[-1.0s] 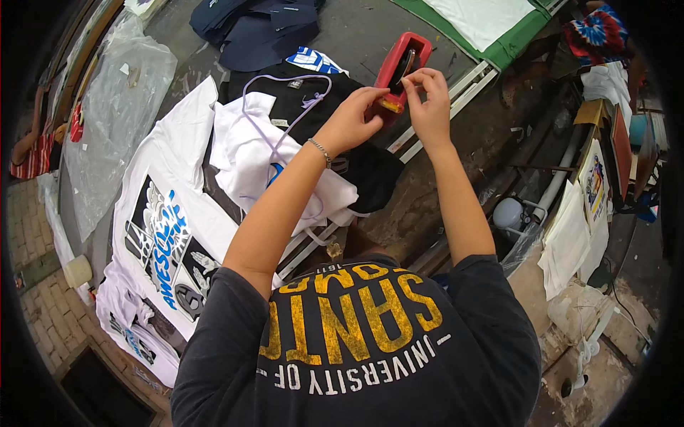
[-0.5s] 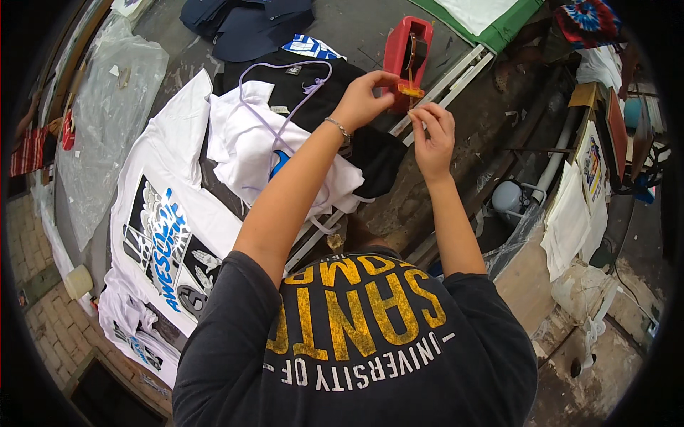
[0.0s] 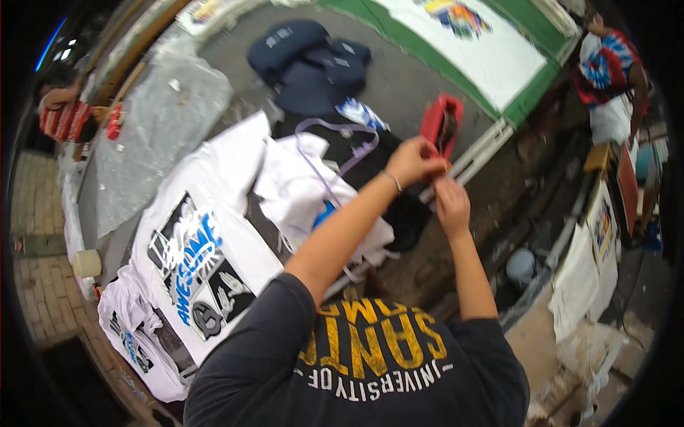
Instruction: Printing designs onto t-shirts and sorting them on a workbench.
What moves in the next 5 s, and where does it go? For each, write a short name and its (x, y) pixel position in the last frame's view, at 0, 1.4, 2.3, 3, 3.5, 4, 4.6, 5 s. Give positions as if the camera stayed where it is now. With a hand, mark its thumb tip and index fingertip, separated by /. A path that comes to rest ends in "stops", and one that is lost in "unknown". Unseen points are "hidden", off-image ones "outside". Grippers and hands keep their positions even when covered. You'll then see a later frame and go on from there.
strip of yellow tape: hidden hidden (438, 172) hidden hidden (237, 348) (243, 323) (231, 285)
left hand: (445, 165)/(435, 155) (449, 162)/(435, 151) (436, 144)/(423, 137) (462, 163)/(443, 136) (330, 303)/(334, 291) (262, 345)/(264, 330) (260, 312)/(263, 309) (239, 273)/(240, 272)
right hand: (439, 195)/(436, 183) (474, 174)/(477, 166) (434, 177)/(430, 180) (460, 174)/(463, 169) (340, 296)/(339, 292) (267, 335)/(269, 333) (273, 307)/(274, 306) (257, 265)/(260, 262)

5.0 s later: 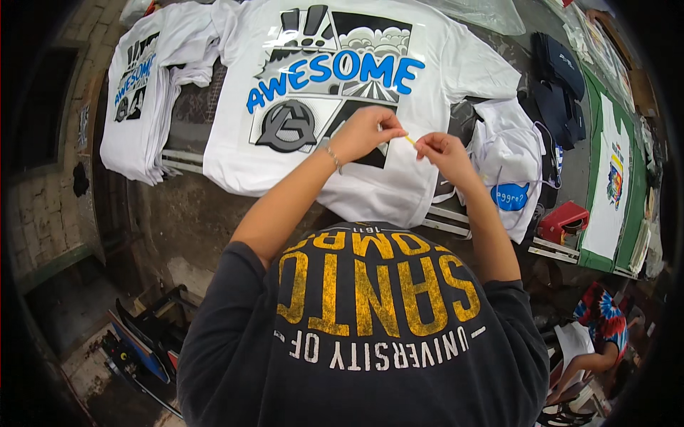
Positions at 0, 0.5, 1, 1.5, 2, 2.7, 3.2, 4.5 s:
strip of yellow tape: (410, 141) (429, 23) (423, 28) (425, 33) (432, 34) (432, 34) (432, 34) hidden
strip of yellow tape: hidden hidden hidden hidden hidden hidden (546, 219) (276, 186)
left hand: (403, 133)/(397, 132) (427, 23)/(418, 22) (422, 29)/(415, 25) (421, 30)/(415, 22) (415, 25)/(418, 24) (406, 139)/(410, 134) (523, 193)/(528, 193) (268, 188)/(272, 185)
right hand: (418, 146)/(417, 145) (436, 34)/(438, 34) (432, 40)/(436, 42) (431, 47)/(443, 50) (456, 65)/(463, 64) (557, 213)/(551, 214) (544, 220)/(540, 219) (288, 192)/(287, 191)

